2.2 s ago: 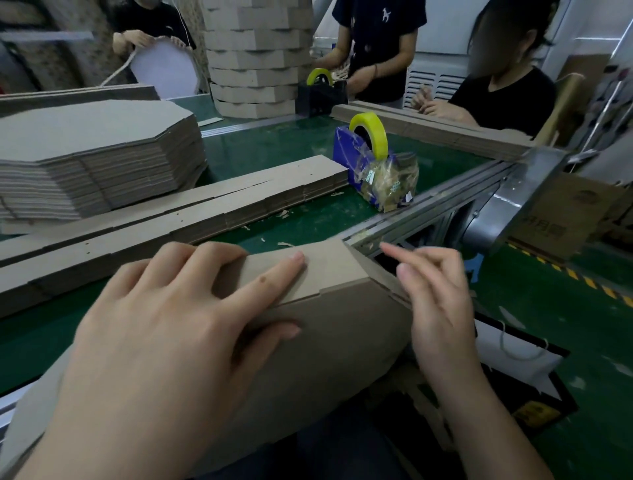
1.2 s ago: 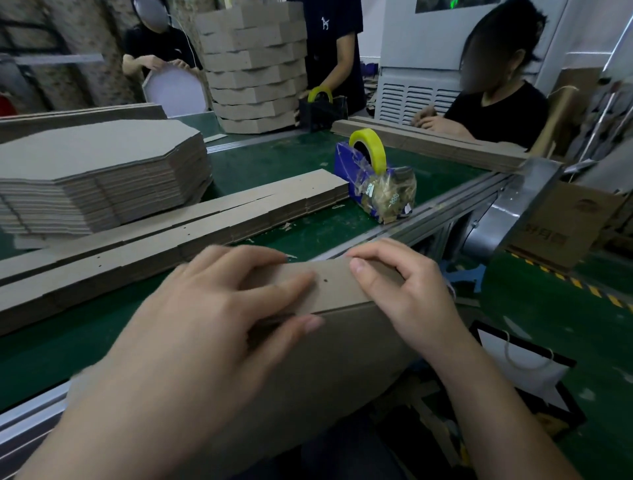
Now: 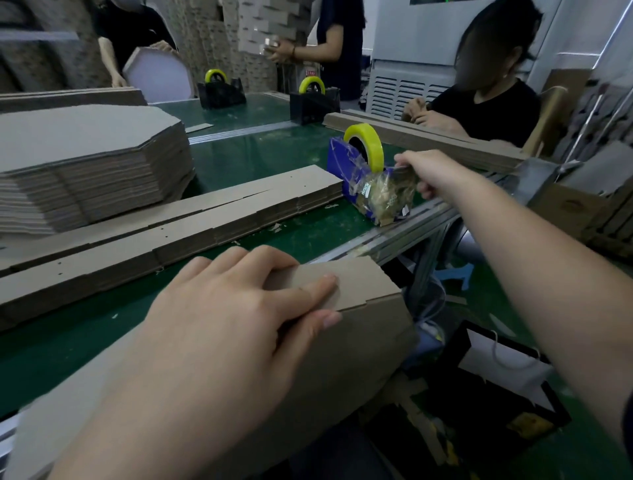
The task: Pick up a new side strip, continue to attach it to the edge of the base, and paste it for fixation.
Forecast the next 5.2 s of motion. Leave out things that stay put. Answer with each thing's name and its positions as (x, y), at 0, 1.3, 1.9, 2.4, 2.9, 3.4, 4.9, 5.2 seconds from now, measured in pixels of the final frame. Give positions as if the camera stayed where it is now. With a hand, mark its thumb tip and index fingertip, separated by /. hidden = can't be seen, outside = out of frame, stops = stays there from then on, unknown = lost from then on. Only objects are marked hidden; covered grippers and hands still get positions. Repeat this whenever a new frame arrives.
octagonal cardboard tray: (272, 371) (273, 378) (246, 403) (255, 414) (257, 411) (256, 404) (263, 390) (274, 378)
piece of clear tape: hidden (407, 199) (375, 198) (329, 299) (325, 322) (332, 327) hidden hidden
left hand: (329, 309)/(331, 295) (333, 306)/(333, 290) (330, 316)/(328, 290) (322, 325)/(315, 312) (322, 326)/(335, 311) (343, 314)/(310, 330) (294, 374)/(272, 280) (328, 332)/(320, 277)
right hand: (393, 156)/(393, 173) (411, 197)/(411, 207) (386, 215)/(382, 222) (344, 312)/(325, 333) (333, 340)/(325, 369) (336, 357)/(343, 366) (339, 252)/(315, 263) (345, 260)/(324, 269)

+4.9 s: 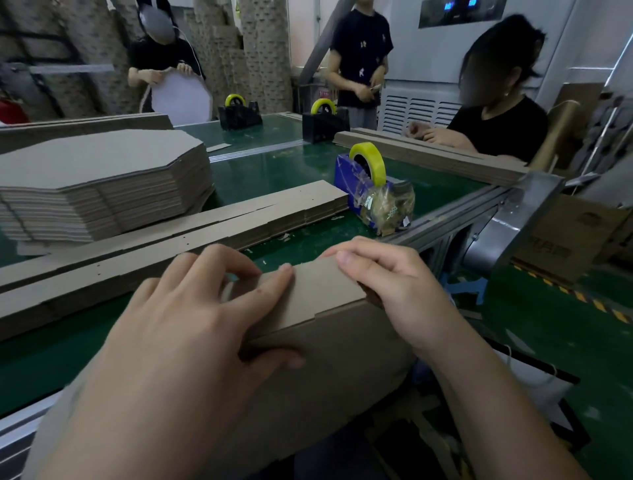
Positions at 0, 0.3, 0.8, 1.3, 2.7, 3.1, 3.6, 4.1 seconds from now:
octagonal cardboard tray: (267, 366) (276, 358) (271, 348) (273, 346) (267, 354) stops
piece of clear tape: hidden hidden hidden (393, 169) (344, 260) (349, 265) (346, 275) hidden
left hand: (292, 350)/(277, 277) (321, 317)/(319, 275) (314, 308)/(313, 268) (315, 302)/(312, 264) (328, 304)/(321, 272) (320, 315)/(341, 268) (317, 323)/(324, 293) (318, 300)/(336, 259)
right hand: (334, 253)/(313, 262) (340, 261)/(321, 267) (399, 176)/(398, 187) (395, 171)/(396, 170) (364, 273)/(376, 283) (364, 274)/(374, 285) (346, 285)/(384, 300) (403, 167)/(403, 176)

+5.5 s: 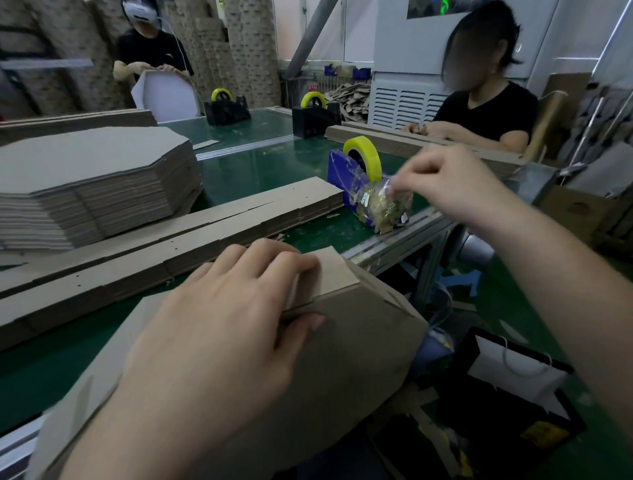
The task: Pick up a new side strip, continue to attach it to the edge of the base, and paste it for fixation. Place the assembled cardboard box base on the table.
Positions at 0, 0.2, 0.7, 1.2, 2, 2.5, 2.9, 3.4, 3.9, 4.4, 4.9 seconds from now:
octagonal cardboard tray: (262, 366) (255, 365) (254, 373) (255, 378) (235, 408) hidden hidden outside (230, 113) (266, 130) (249, 120)
octagonal cardboard base sheet: (84, 157) (84, 157) (84, 157) (84, 157) (84, 157) (84, 157) (84, 157) (84, 157) (84, 157) (73, 155) (64, 148)
piece of clear tape: (387, 188) (327, 205) (323, 258) (329, 265) hidden hidden hidden hidden hidden hidden hidden
left hand: (321, 312)/(309, 273) (317, 310)/(298, 281) (319, 329)/(303, 268) (317, 322)/(311, 274) (310, 325)/(281, 291) unknown
right hand: (379, 178)/(385, 196) (342, 217)/(348, 229) (344, 262)/(360, 273) (344, 271)/(371, 286) (309, 268)/(297, 271) (306, 454)/(239, 168) unknown

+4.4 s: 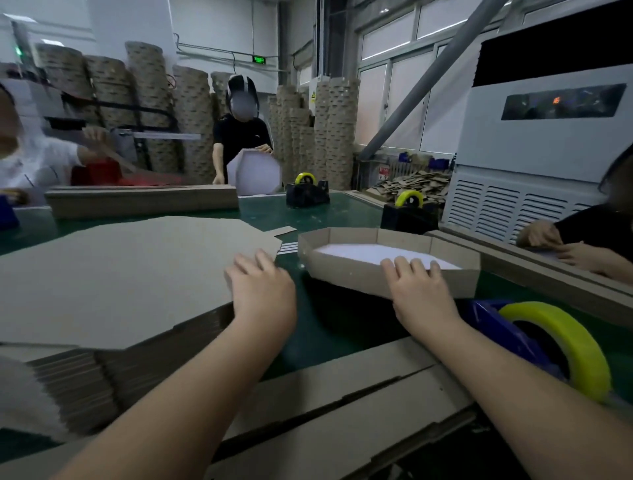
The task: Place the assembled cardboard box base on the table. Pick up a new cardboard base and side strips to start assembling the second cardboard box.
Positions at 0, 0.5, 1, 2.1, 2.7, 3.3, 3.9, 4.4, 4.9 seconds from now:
octagonal cardboard tray: (386, 262) (388, 277) outside stops
octagonal cardboard base sheet: (124, 277) (109, 277) outside hidden hidden hidden hidden hidden hidden
long cardboard side strip: (331, 433) (331, 433) (331, 433) (331, 433) (331, 433) outside (135, 450) outside outside
left hand: (282, 285)/(272, 259) (239, 289)/(231, 265) outside unknown
right hand: (398, 299)/(386, 260) (312, 297)/(318, 277) (281, 453)/(281, 408) unknown

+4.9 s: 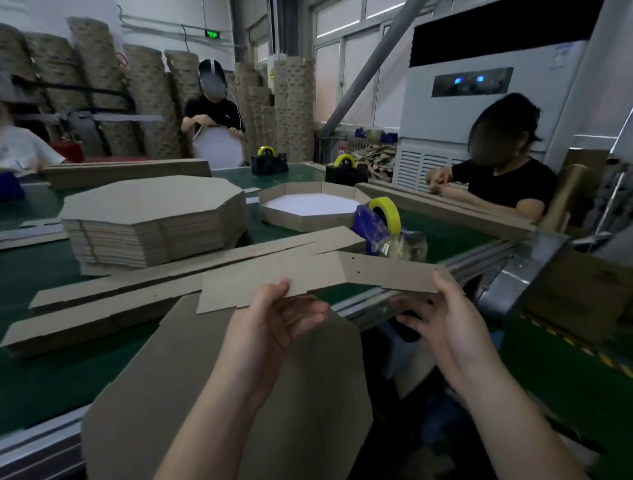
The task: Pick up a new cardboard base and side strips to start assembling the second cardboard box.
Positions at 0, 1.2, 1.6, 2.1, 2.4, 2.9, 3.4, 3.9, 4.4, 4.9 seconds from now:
octagonal cardboard base sheet: (232, 406) (248, 383) (274, 362) (274, 366) (274, 369) (275, 373) (282, 372) (282, 360) (286, 362) (290, 359)
long cardboard side strip: (336, 269) (308, 273) (306, 273) (299, 279) (297, 282) (287, 286) (320, 288) stops
left hand: (289, 287)/(293, 286) (216, 300)/(207, 296) (257, 307)/(215, 286) (251, 313)/(209, 292) (249, 314)/(209, 290) (249, 305)/(254, 279) (312, 289)/(330, 276) stops
right hand: (431, 273)/(409, 269) (314, 279)/(311, 258) (325, 279)/(315, 251) (324, 278)/(314, 255) (320, 284)/(307, 261) (320, 301)/(305, 267) (327, 302)/(313, 267) (413, 216)/(411, 219) (408, 230)/(413, 237) (411, 223)/(415, 225)

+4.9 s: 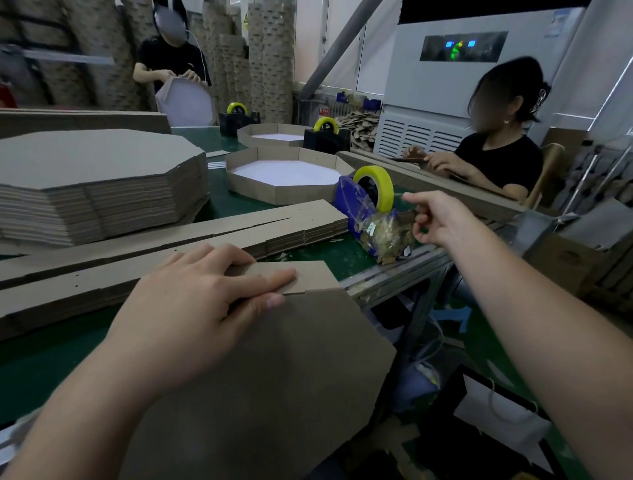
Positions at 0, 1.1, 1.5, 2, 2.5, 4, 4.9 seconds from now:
octagonal cardboard base sheet: (247, 391) (248, 396) (243, 404) (240, 408) (237, 416) (255, 428) (245, 440)
long cardboard side strip: (294, 276) (288, 277) (291, 280) (289, 282) (287, 289) (305, 306) (294, 325)
piece of clear tape: (400, 199) (317, 278) (291, 296) (286, 306) (288, 315) hidden hidden
left hand: (279, 291)/(302, 273) (280, 296)/(305, 268) (273, 309)/(295, 282) (275, 313)/(300, 290) (311, 300)/(288, 310) (312, 354)/(302, 285) (311, 362)/(317, 330)
right hand: (401, 199)/(405, 202) (319, 276)/(319, 285) (292, 292)/(287, 314) (293, 318)/(281, 327) (292, 331)/(271, 337) (356, 285)/(351, 305) (320, 294)/(312, 297)

